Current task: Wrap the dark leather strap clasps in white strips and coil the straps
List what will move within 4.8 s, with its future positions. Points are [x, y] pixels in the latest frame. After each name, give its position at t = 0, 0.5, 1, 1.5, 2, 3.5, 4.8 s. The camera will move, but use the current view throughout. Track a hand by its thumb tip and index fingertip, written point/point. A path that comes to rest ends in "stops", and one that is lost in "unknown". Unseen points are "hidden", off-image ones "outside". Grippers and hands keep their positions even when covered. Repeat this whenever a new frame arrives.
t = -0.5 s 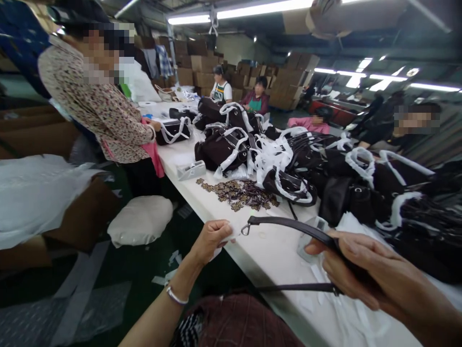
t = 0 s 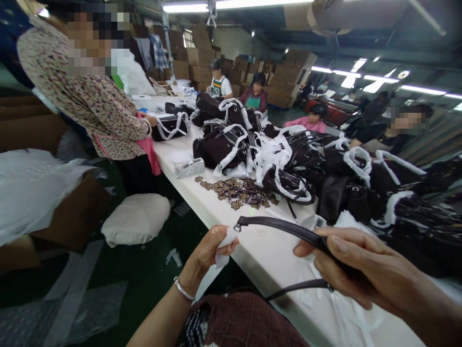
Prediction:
dark leather strap with clasps: [339, 258] [317, 258] [275, 254] [274, 264] [279, 261] [339, 244] [329, 243]
long white protective sleeve: [215, 267] [205, 267] [212, 261] [258, 240] [266, 236] [225, 248] [234, 249]
left hand: [225, 229]/[234, 247] [215, 230]/[230, 247] [246, 254]/[247, 261] [263, 252]/[262, 242] [263, 240]/[266, 238] [249, 216]/[246, 227] [259, 224]/[262, 231]
right hand: [327, 239]/[298, 253] [300, 240]/[281, 255] [278, 253]/[304, 276] [273, 247]/[278, 254] [279, 242]/[290, 249] [309, 217]/[316, 226] [321, 223]/[326, 233]

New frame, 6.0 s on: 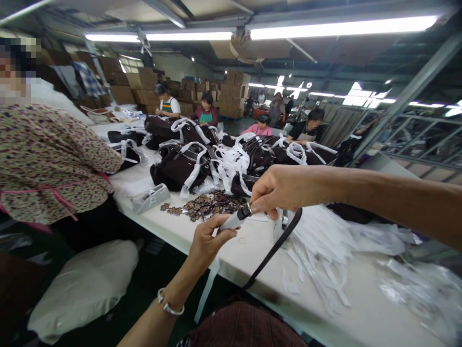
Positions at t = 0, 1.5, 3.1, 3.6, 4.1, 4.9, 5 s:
dark leather strap with clasps: [287, 231] [297, 216] [255, 194] [266, 149] [260, 140] [263, 202] [242, 217]
long white protective sleeve: [213, 272] [214, 270] hidden [210, 242] [237, 212] [263, 202] [242, 217]
left hand: [235, 231]/[235, 222] [229, 232]/[236, 236] unknown
right hand: [256, 211]/[261, 217] [274, 195]/[288, 198] [332, 112]/[357, 116] outside outside [265, 136]/[271, 140] [281, 173]/[298, 179]

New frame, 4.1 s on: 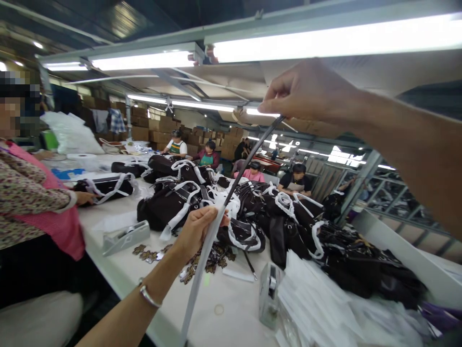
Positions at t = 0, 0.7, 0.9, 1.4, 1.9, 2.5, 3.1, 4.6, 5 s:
dark leather strap with clasps: [227, 200] [227, 261] [204, 277] [214, 294] [248, 257] [250, 260] [254, 254] [246, 322] [254, 271]
long white protective sleeve: [200, 270] [227, 261] [204, 277] [248, 276] [250, 256] [252, 260] [254, 254] [246, 322] [259, 259]
left hand: [218, 209]/[225, 213] [237, 230]/[239, 243] [224, 247]/[222, 262] [252, 268]/[243, 280] [239, 266]/[241, 283] [239, 260]/[239, 272] [239, 281]/[240, 293] [244, 311]/[238, 326] [244, 292]/[245, 305]
right hand: [261, 111]/[267, 110] [234, 197]/[242, 198] [246, 232]/[264, 239] [261, 273]/[265, 289] [268, 235]/[267, 269] [271, 269]/[258, 286] [292, 214]/[283, 210] unknown

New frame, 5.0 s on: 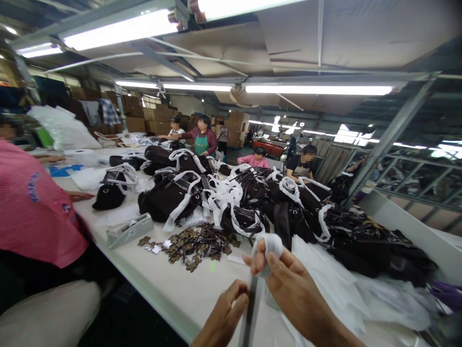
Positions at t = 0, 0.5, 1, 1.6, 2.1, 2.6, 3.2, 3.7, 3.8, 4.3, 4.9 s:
dark leather strap with clasps: [258, 270] [256, 273] [242, 323] [256, 265] [252, 308] [265, 281] [246, 259] [245, 278] [244, 288] [240, 307] [263, 266]
long white protective sleeve: [263, 255] [256, 270] [242, 323] [256, 265] [252, 308] [265, 276] [246, 256] [245, 275] [244, 284] [240, 307] [263, 266]
left hand: [247, 290]/[250, 302] [229, 297]/[229, 312] [236, 303]/[236, 311] [245, 312]/[254, 332] [233, 323]/[232, 316] [234, 306]/[232, 298] [251, 308]/[249, 300] [238, 299]/[241, 326] [236, 304]/[239, 335] [227, 300]/[221, 311] [243, 270]/[244, 283]
right hand: [271, 256]/[260, 252] [261, 276]/[261, 280] [245, 316]/outside [252, 270]/[245, 264] [245, 328]/[253, 327] [275, 257]/[257, 288] [240, 282]/[239, 276] [239, 331]/[247, 294] [234, 335]/[247, 300] [246, 316]/[257, 332] [270, 240]/[259, 259]

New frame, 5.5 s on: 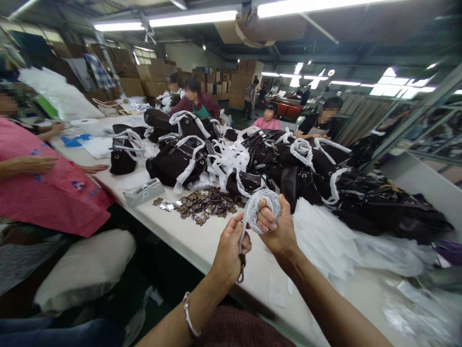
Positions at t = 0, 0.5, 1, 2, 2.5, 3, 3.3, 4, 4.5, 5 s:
dark leather strap with clasps: [261, 212] [267, 217] [281, 222] [279, 219] [258, 210] [235, 227] stops
long white protective sleeve: [261, 212] [267, 217] [281, 222] [279, 219] [258, 210] [235, 227] stops
thin rubber band: hidden hidden hidden hidden hidden [242, 231] [235, 230] stops
left hand: [245, 219]/[246, 215] [265, 232]/[261, 224] [281, 236]/[274, 226] [280, 225]/[273, 219] [257, 221]/[260, 214] [234, 236]/[234, 238] [232, 237]/[236, 234] [229, 235]/[233, 235] stops
right hand: [278, 195]/[265, 204] [275, 201]/[274, 206] [286, 206]/[283, 214] [277, 207]/[278, 218] unknown

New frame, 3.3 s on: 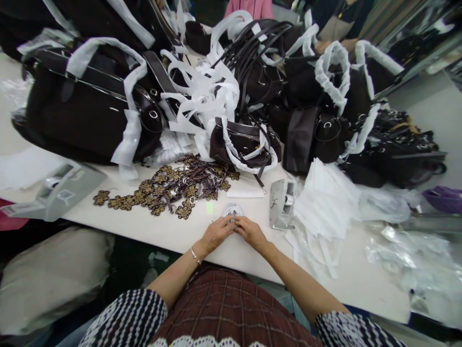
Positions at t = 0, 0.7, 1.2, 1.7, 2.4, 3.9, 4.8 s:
dark leather strap with clasps: [233, 215] [233, 213] [233, 215] [232, 214] [232, 217] [231, 240] [196, 258]
long white protective sleeve: [233, 215] [233, 213] [233, 215] [232, 214] [232, 217] [231, 240] [196, 258]
short white strip: hidden hidden hidden hidden hidden [292, 251] [230, 272]
left hand: [232, 231]/[236, 225] [226, 227]/[232, 225] [226, 227]/[229, 226] [226, 227]/[229, 227] [228, 227]/[230, 227] [230, 243]/[226, 246] [174, 267]/[181, 254]
right hand: [235, 229]/[232, 226] [233, 229]/[230, 229] [233, 229]/[230, 229] [233, 224]/[234, 226] [274, 253]/[270, 250] [296, 261]/[298, 261] [240, 289]/[222, 282]

